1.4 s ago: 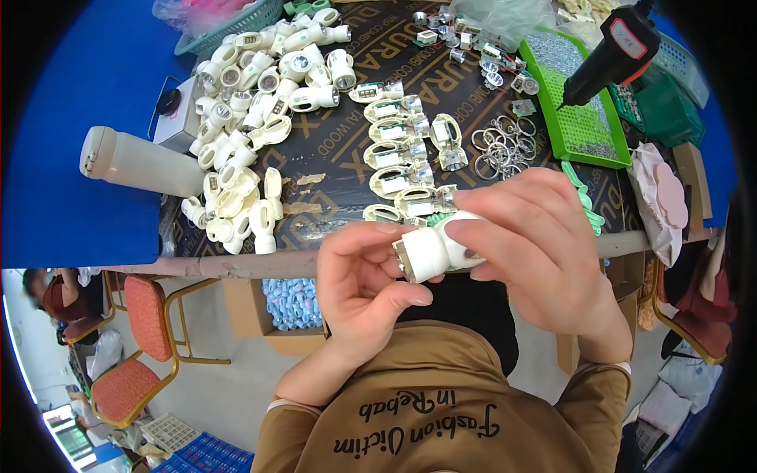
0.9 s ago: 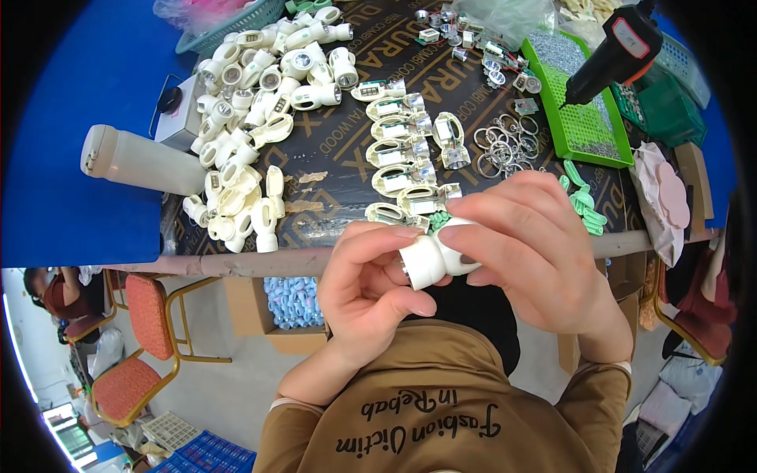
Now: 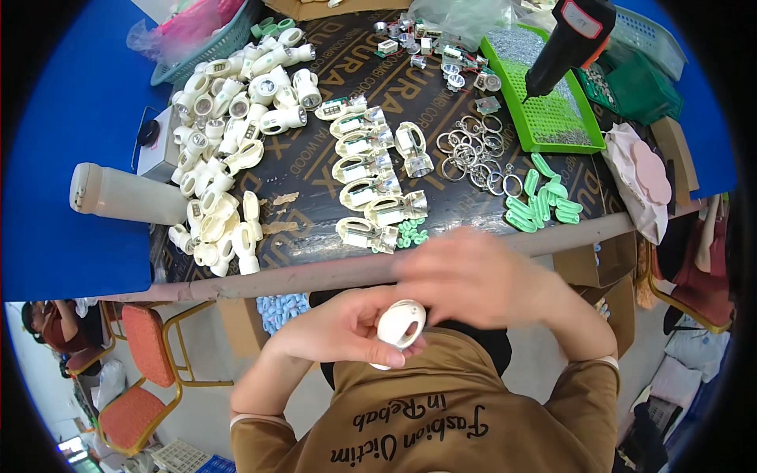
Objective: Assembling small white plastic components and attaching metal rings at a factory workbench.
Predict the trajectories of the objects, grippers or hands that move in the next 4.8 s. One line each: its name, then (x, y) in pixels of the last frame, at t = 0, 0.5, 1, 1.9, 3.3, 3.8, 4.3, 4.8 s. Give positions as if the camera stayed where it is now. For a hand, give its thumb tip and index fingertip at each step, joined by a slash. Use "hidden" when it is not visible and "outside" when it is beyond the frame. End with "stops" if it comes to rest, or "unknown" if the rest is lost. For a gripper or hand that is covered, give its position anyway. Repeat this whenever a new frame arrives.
white plastic mini flashlight housing: (400, 328) (376, 291) (396, 262) (383, 265) (400, 309) (403, 298) (408, 291) (401, 298)
metal key ring with short chain: (453, 168) (455, 167) (468, 231) (449, 269) hidden (469, 300) (468, 296) hidden
left hand: (402, 362)/(428, 304) (395, 297)/(403, 265) (427, 259)/(411, 227) (425, 282)/(405, 237) (399, 333)/(415, 272) (407, 313)/(412, 270) (409, 301)/(418, 267) (388, 289)/(421, 267)
right hand: (437, 301)/(419, 280) (467, 178)/(467, 174) (501, 219)/(473, 224) (439, 299)/(435, 257) (434, 305)/(436, 290) (436, 292)/(438, 284) (439, 283)/(439, 280) (437, 290)/(434, 278)

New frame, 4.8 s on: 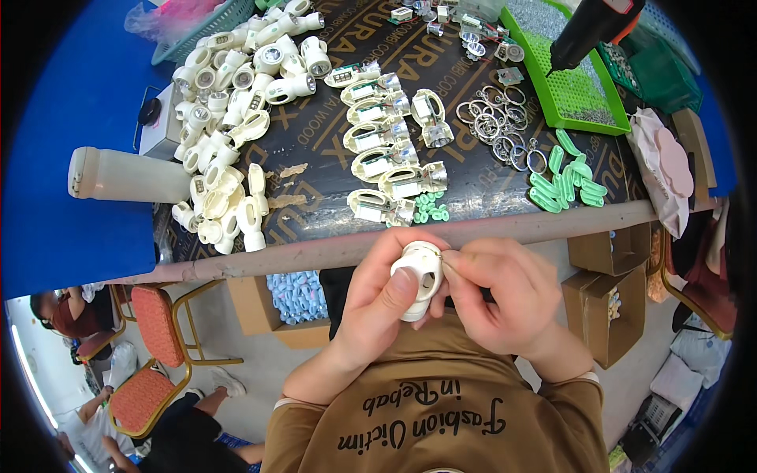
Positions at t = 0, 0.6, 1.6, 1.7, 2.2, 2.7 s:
white plastic mini flashlight housing: (418, 279) (429, 280) (437, 274) (445, 269) (446, 277) (448, 250)
left hand: (404, 270)/(440, 245) (412, 257)/(446, 247) (439, 303)/(426, 230) (435, 303)/(426, 241) (438, 288)/(430, 255) (432, 279)/(429, 228)
right hand: (457, 270)/(455, 258) (464, 270)/(468, 255) (461, 285)/(462, 245) (467, 284)/(473, 238) (455, 289)/(453, 246) (466, 259)/(452, 225)

